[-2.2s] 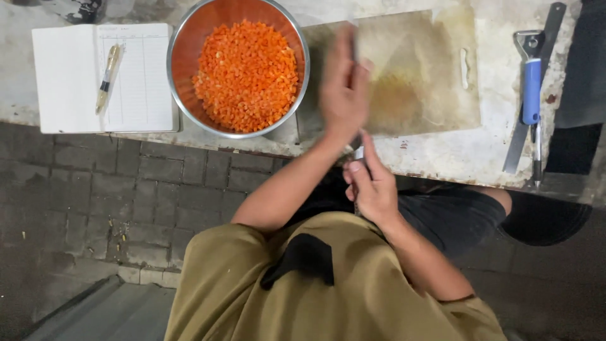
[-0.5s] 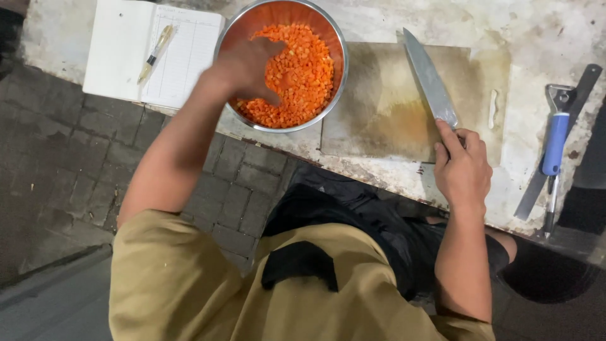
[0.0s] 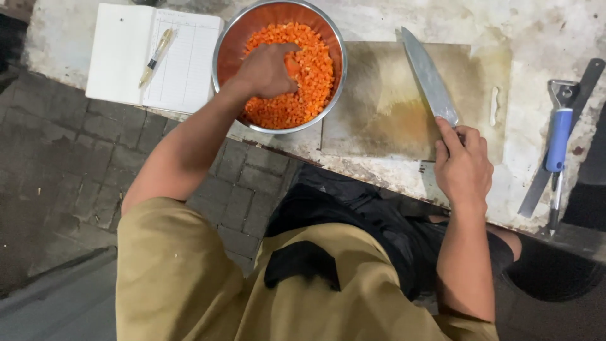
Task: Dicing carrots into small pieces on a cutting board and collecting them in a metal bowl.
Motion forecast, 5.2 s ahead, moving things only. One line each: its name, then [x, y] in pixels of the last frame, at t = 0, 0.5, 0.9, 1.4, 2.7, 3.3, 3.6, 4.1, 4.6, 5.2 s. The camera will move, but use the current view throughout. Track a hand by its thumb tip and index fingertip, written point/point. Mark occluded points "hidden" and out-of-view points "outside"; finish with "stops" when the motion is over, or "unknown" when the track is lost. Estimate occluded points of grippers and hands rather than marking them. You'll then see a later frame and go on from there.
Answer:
thin carrot slice: hidden hidden hidden hidden hidden hidden [307, 94] [304, 90] [290, 73] [283, 78]
cylindrical carrot chunk: hidden [287, 70] [287, 73] [249, 66] stops
left hand: [296, 87]/[297, 46] [292, 65]/[274, 35] [291, 83]/[292, 63] [312, 111]/[337, 51] [276, 107]/[278, 69] [296, 57]/[277, 39] [293, 66]/[287, 41] [302, 91]/[306, 85] [281, 70]/[278, 75] [275, 82]/[283, 73]
right hand: [441, 144]/[438, 120] [441, 144]/[439, 120] [440, 144]/[438, 121] [440, 145]/[438, 121] [439, 144]/[437, 120] [439, 144]/[438, 120] [439, 144]/[438, 119] [438, 144]/[436, 121] [430, 142]/[431, 116] [350, 139]/[348, 138]

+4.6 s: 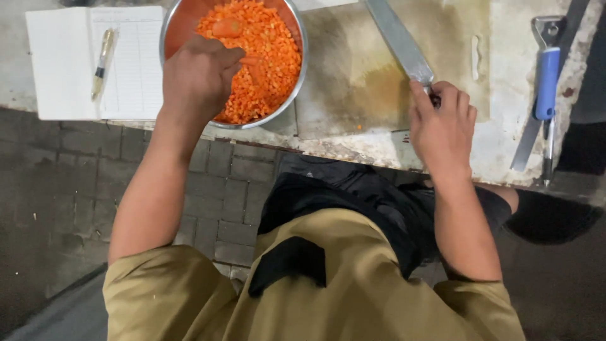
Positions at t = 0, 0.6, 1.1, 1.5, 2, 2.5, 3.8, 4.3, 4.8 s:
chef's knife with brown handle: [410, 57] [414, 66] [414, 66] [414, 66] [414, 66] [424, 70] [408, 123] [399, 112] [425, 100]
thin carrot slice: [248, 62] [238, 71] [301, 21] [385, 33] [404, 89] [397, 113] [404, 98] [401, 95] [401, 109]
left hand: [237, 60]/[236, 66] [231, 75]/[238, 64] [286, 33]/[287, 23] [364, 45]/[369, 34] [380, 78]/[393, 72] [384, 112]/[392, 105] [395, 97]/[400, 100] [395, 98]/[398, 101] [394, 107]/[398, 107]
right hand: [412, 112]/[409, 85] [325, 124]/[323, 123] [279, 111]/[276, 106] [319, 143]/[335, 130] [399, 155]/[406, 146] [435, 119]/[440, 90] [441, 168]/[431, 138] [427, 155]/[420, 126] [448, 155]/[448, 123]

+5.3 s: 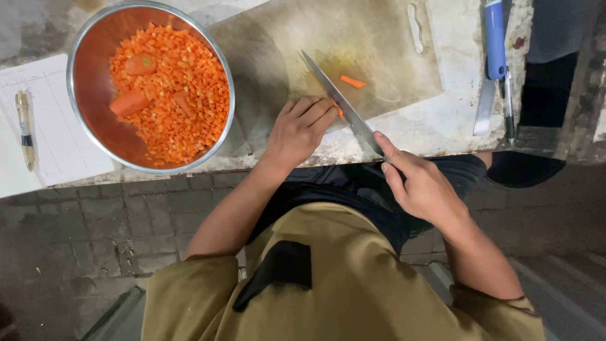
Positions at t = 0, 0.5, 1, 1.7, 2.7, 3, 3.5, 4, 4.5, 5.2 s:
chef's knife with brown handle: [353, 118] [350, 109] [347, 102] [380, 109] [401, 110] [400, 114] [387, 121] [381, 113] [374, 99] [421, 109]
thin carrot slice: [338, 110] [337, 100] [336, 103] [338, 112] [337, 100] [340, 100] [361, 93] [361, 90] [357, 92] [352, 94]
left hand: [332, 114]/[337, 110] [330, 112]/[341, 105] [333, 108]/[341, 104] [343, 100]/[346, 82] [335, 105]/[333, 101] [348, 86]/[356, 80] [359, 100]/[356, 101] [365, 96]/[356, 104] [368, 89]/[357, 99] [354, 84]/[353, 87]
right hand: [388, 166]/[378, 136] [378, 166]/[368, 132] [378, 151]/[372, 121] [403, 157]/[399, 120] [408, 167]/[422, 133] [406, 165]/[420, 132] [397, 172]/[400, 138] [396, 168]/[393, 133] [390, 158]/[387, 125] [429, 167]/[442, 127]

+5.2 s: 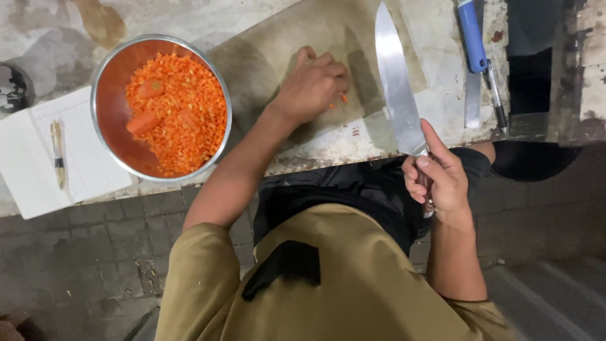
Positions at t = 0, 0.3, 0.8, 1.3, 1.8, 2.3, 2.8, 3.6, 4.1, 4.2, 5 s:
chef's knife with brown handle: [402, 104] [389, 114] [403, 105] [369, 122] [362, 125] [346, 124] [352, 123] [322, 91] [315, 78] stops
thin carrot slice: [340, 99] [321, 100] [321, 100] [321, 101] [324, 107] [328, 109] [327, 110] [326, 110] [323, 109] stops
left hand: [341, 90]/[341, 92] [318, 87]/[312, 101] [359, 91]/[355, 84] [313, 92]/[316, 95] [328, 113]/[325, 105] [330, 117]/[329, 113] [328, 116]/[327, 118] [326, 112]/[328, 112] [325, 118]/[326, 111] [326, 117]/[324, 111] [319, 117]/[318, 111]
right hand: [418, 159]/[426, 120] [408, 163]/[414, 126] [413, 160]/[426, 122] [382, 169]/[392, 133] [377, 173]/[379, 143] [364, 169]/[362, 137] [370, 166]/[366, 133] [345, 140]/[337, 106] [337, 127]/[329, 89] [338, 132]/[330, 95] [334, 132]/[327, 94]

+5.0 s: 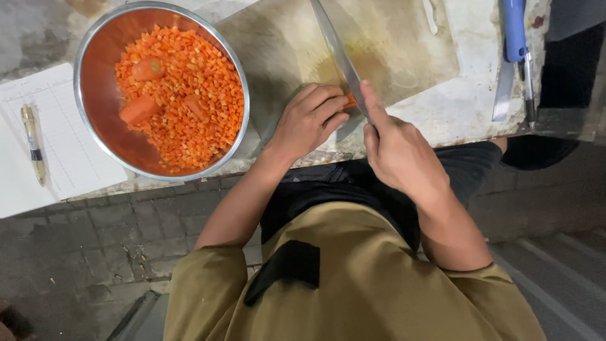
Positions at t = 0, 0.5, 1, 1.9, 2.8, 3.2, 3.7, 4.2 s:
chef's knife with brown handle: [348, 70] [340, 62] [335, 63] [333, 60] [350, 66] [328, 82] [431, 169] [385, 119]
thin carrot slice: [349, 100] [346, 100] [345, 83] [342, 97] [347, 85] [349, 81] [353, 90] hidden
left hand: [348, 111]/[347, 103] [348, 104]/[348, 102] [346, 101]/[349, 95] [341, 102]/[342, 98] [336, 96]/[337, 89] [373, 119]/[387, 110] [359, 94]/[366, 74] [374, 69]/[352, 32]
right hand: [369, 130]/[361, 86] [361, 117]/[356, 74] [356, 124]/[352, 84] [354, 116]/[349, 72] [371, 130]/[380, 91] [377, 146]/[393, 131] [466, 229]/[483, 203] [395, 163]/[392, 141]

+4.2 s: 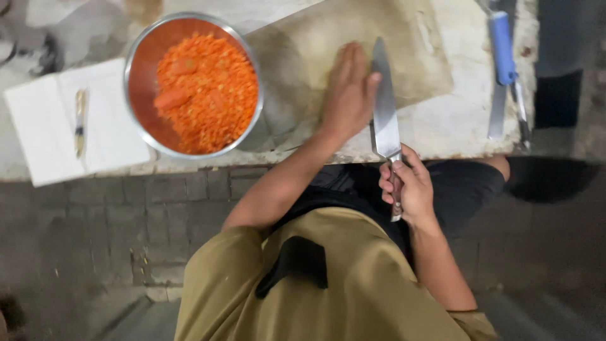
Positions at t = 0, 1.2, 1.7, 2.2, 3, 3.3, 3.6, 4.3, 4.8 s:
chef's knife with brown handle: [386, 123] [388, 113] [399, 112] [401, 103] [374, 91] [366, 86] [362, 85] [352, 63] [362, 91]
carrot chunk with stem end: [183, 67] hidden [157, 60] [337, 96] [355, 81] [355, 80] [352, 80] [354, 75] [351, 81]
left hand: [377, 74]/[360, 44] [173, 57]/[172, 34] [169, 70]/[157, 50] [339, 93]/[329, 82] [352, 87]/[360, 84] [353, 84]/[363, 81] [350, 85]/[359, 83] [352, 82]/[361, 79] [357, 88]/[359, 86]
right hand: [393, 164]/[392, 145] [401, 170]/[401, 140] [406, 165]/[409, 135] [404, 158]/[407, 132] [396, 144]/[394, 113] [393, 145]/[386, 115] [387, 144]/[381, 111] [375, 120]/[369, 87] [382, 147]/[378, 113]

